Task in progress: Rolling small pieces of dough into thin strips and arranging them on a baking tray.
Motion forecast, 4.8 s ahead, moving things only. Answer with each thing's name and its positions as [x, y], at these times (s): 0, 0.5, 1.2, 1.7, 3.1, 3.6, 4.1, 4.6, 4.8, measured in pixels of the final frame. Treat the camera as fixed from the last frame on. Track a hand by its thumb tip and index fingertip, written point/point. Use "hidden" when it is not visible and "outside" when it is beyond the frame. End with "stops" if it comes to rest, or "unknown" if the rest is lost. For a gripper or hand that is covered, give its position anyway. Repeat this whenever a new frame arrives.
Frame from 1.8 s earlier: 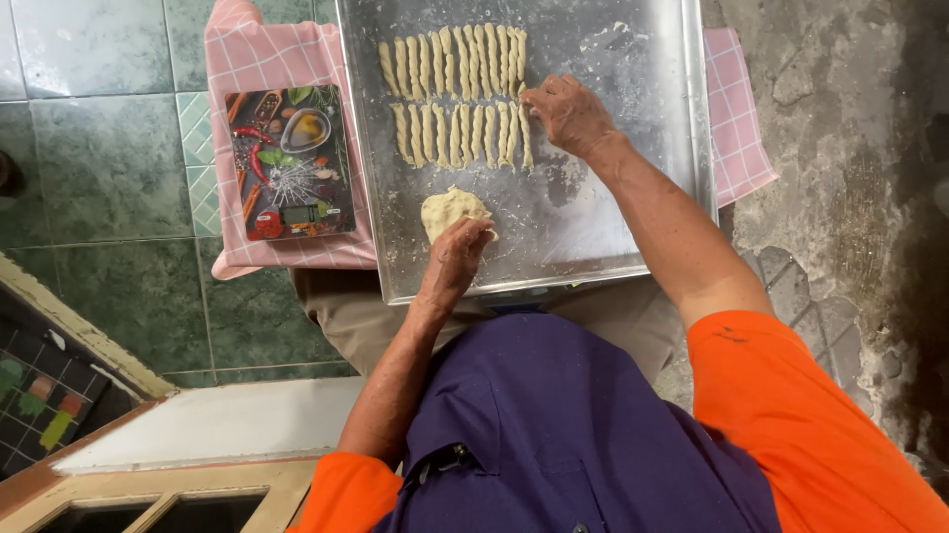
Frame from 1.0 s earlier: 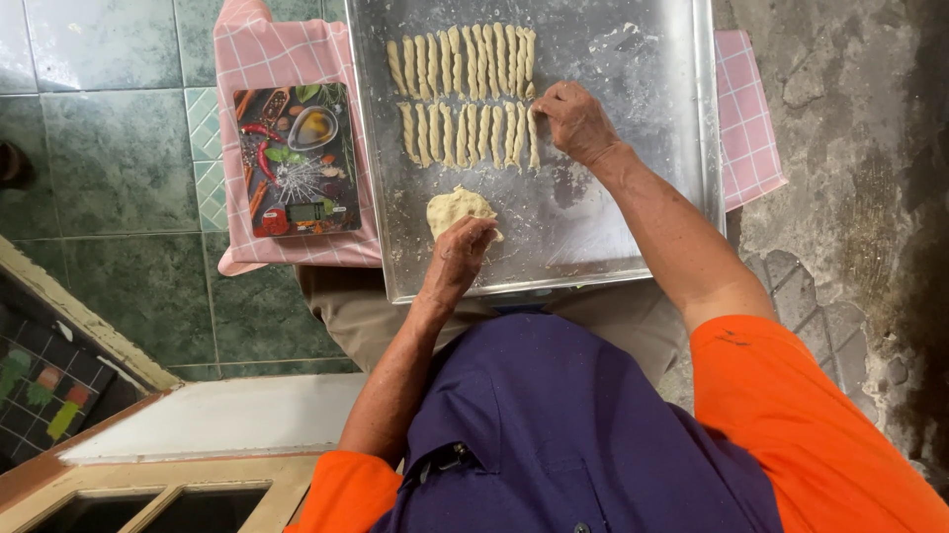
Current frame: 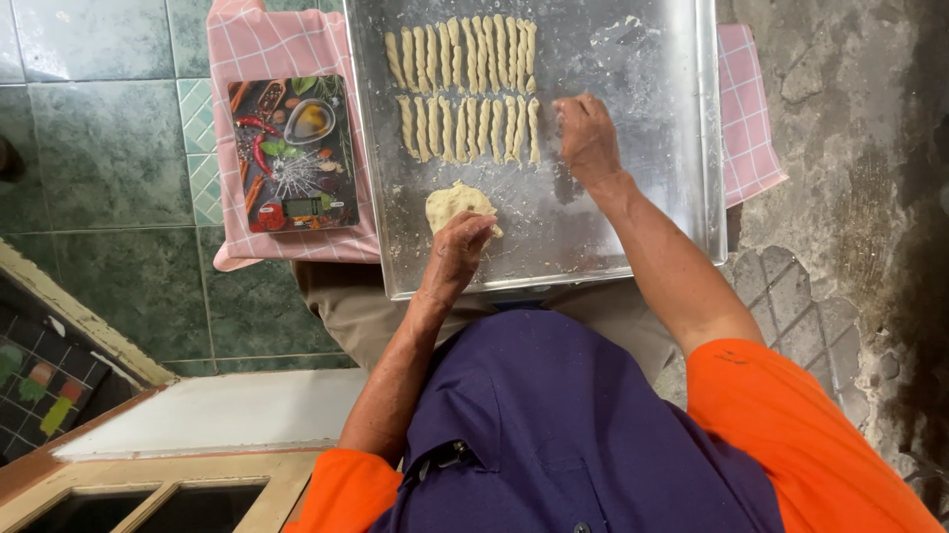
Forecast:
left hand: [491, 231]/[498, 219] [486, 223]/[494, 219] [494, 204]/[506, 197] [503, 171]/[516, 153] [508, 179]/[524, 158] [489, 187]/[505, 174] [496, 184]/[515, 164] [501, 196]/[519, 184] [503, 215]/[510, 205]
right hand: [564, 111]/[556, 107] [536, 178]/[535, 170] [532, 152]/[538, 155] [529, 159]/[534, 159] [535, 197]/[533, 197] [546, 195]/[536, 189] [537, 180]/[524, 162] [530, 217]/[515, 206] [525, 213]/[518, 208]

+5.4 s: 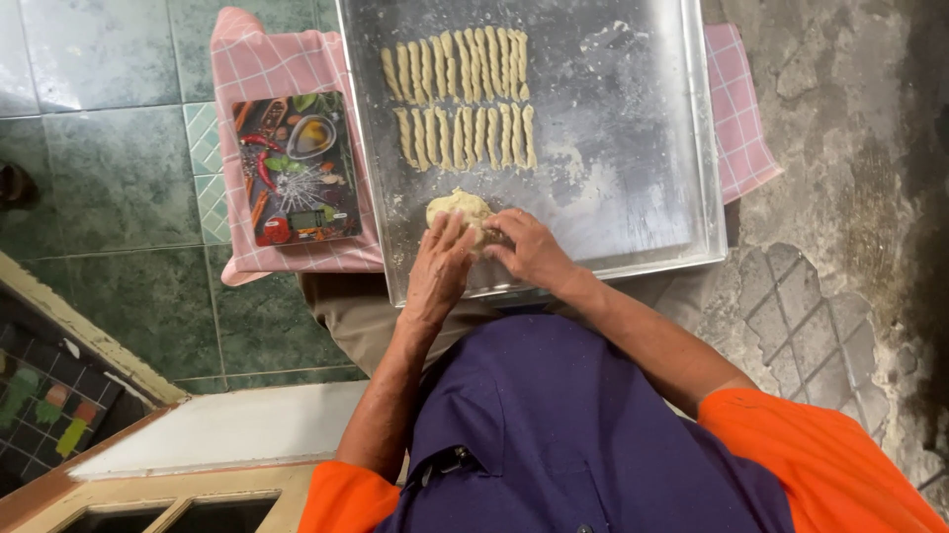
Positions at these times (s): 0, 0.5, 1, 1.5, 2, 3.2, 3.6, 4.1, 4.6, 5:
small dough piece: hidden hidden hidden [513, 219] [516, 220] [501, 231] [349, 188] [276, 161] stops
left hand: [472, 257]/[476, 230] [467, 252]/[472, 230] [467, 258]/[472, 229] [513, 257]/[494, 212] [502, 229]/[512, 218] [493, 232]/[497, 219] [346, 188]/[345, 182] [238, 180]/[243, 168] [231, 233]/[239, 217] [223, 246]/[233, 230]
right hand: [487, 248]/[485, 226] [486, 242]/[485, 240] [490, 246]/[491, 239] [519, 212]/[516, 208] [501, 227]/[505, 214] [502, 232]/[504, 228] [539, 203]/[533, 203] [561, 200]/[556, 200] [540, 209]/[537, 208] [510, 222]/[506, 223]

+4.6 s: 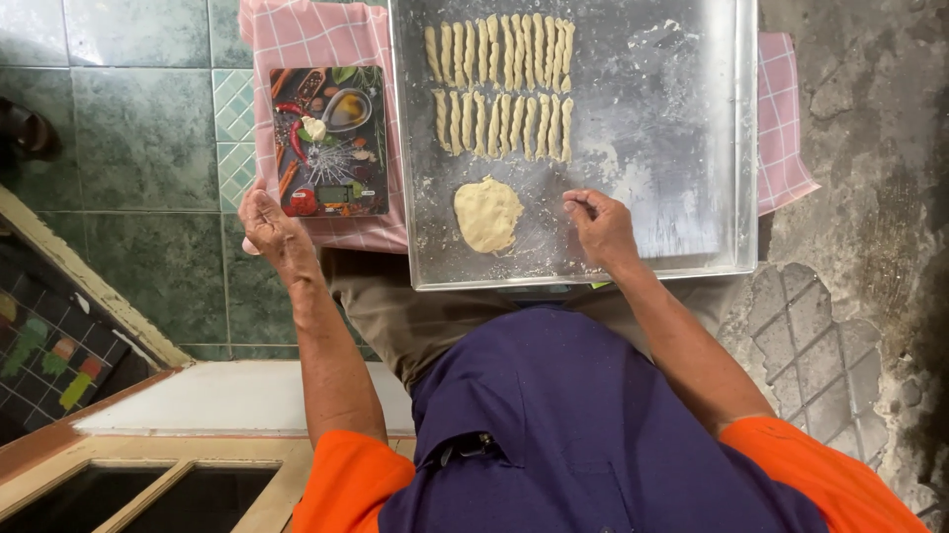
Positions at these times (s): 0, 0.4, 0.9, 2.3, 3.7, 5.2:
small dough piece: [313, 129] [313, 129] [313, 129] [521, 224] [550, 220] [553, 226]
left hand: [258, 195]/[266, 181] [249, 208]/[258, 193] [252, 215]/[262, 198] [509, 219]/[505, 204] [530, 214]/[532, 210] [529, 214]/[539, 239]
right hand: [569, 201]/[565, 199] [537, 211]/[533, 212] [529, 216]/[528, 214] [522, 217]/[521, 208] [533, 230]/[538, 226] [544, 218]/[541, 212]

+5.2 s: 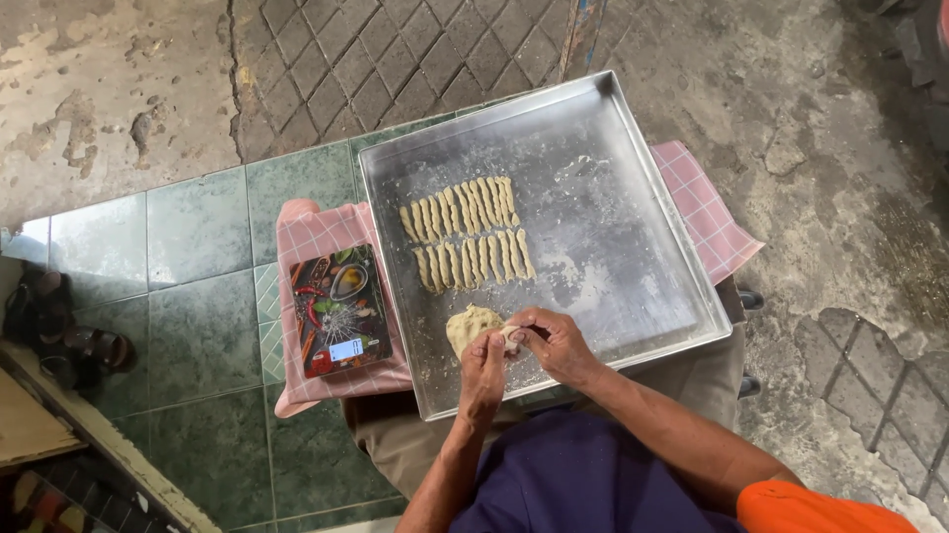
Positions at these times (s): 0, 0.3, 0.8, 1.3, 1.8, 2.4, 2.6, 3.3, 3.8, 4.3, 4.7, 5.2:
left hand: [499, 329]/[515, 348] [507, 326]/[507, 325] [500, 330]/[518, 353] [517, 333]/[512, 329] [509, 340]/[520, 339] [506, 330]/[512, 335] [502, 327]/[521, 330] [520, 333]/[514, 323] [516, 337]/[514, 320] [507, 330]/[513, 337] [503, 330]/[523, 340] [511, 334]/[511, 321]
right hand: [510, 330]/[508, 325] [513, 335]/[510, 332] [513, 349]/[516, 329] [519, 334]/[514, 324] [515, 345]/[521, 324] [519, 335]/[515, 329] [518, 339]/[514, 320] [522, 336]/[519, 326] [522, 338]/[524, 326] [515, 338]/[515, 331] [518, 342]/[520, 324] [513, 334]/[510, 323]

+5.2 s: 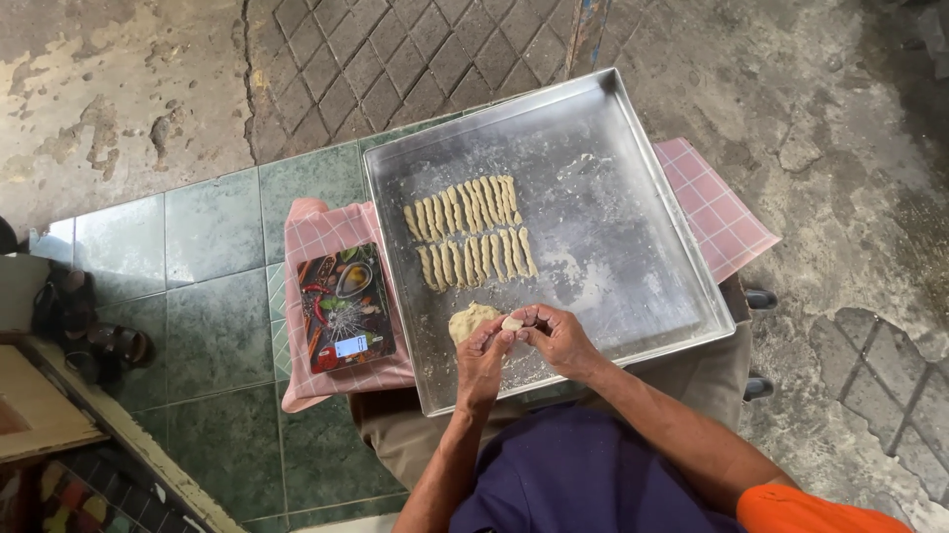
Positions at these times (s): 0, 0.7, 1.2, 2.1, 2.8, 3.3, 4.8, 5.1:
left hand: [511, 330]/[511, 317] [506, 327]/[508, 327] [510, 334]/[521, 348] [502, 331]/[514, 348] [501, 333]/[512, 344] [500, 324]/[510, 333] [505, 329]/[495, 321] [495, 326]/[510, 335]
right hand: [512, 330]/[510, 319] [518, 329]/[512, 322] [517, 328]/[513, 329] [512, 330]/[509, 328] [516, 335]/[511, 325] [503, 338]/[503, 338] [507, 331]/[505, 328] [507, 340]/[505, 325]

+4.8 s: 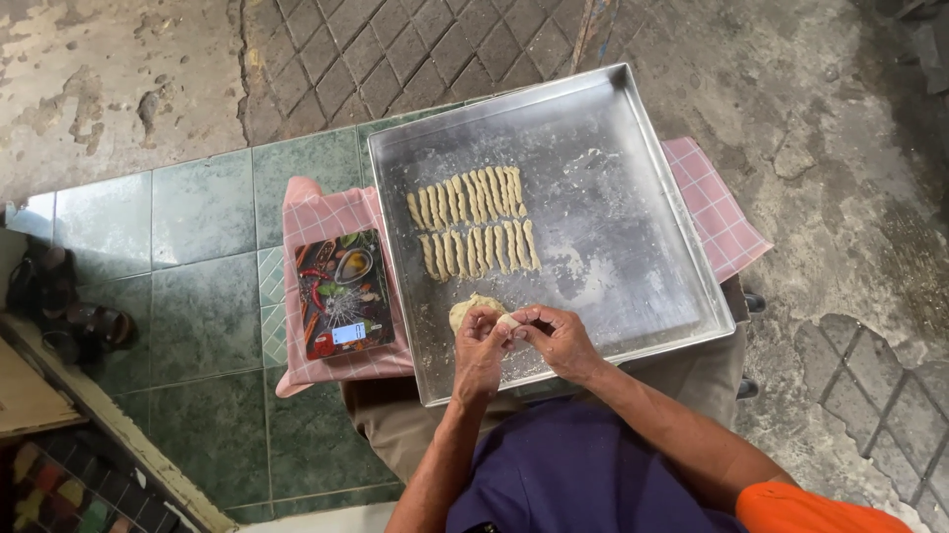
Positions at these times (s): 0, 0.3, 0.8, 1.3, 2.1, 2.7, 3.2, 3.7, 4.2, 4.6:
left hand: [508, 322]/[498, 314] [499, 318]/[513, 327] [500, 315]/[507, 334] [504, 316]/[509, 313] [505, 311]/[514, 325] [514, 320]/[516, 315] [525, 328]/[535, 329] [509, 319]/[515, 344] [512, 317]/[514, 318] [511, 321]/[513, 315]
right hand: [511, 324]/[509, 320] [511, 332]/[509, 317] [519, 313]/[509, 313] [515, 318]/[512, 306] [517, 320]/[512, 318] [519, 317]/[517, 316] [530, 316]/[523, 316] [519, 330]/[515, 315] [527, 309]/[518, 312] [525, 314]/[519, 318]

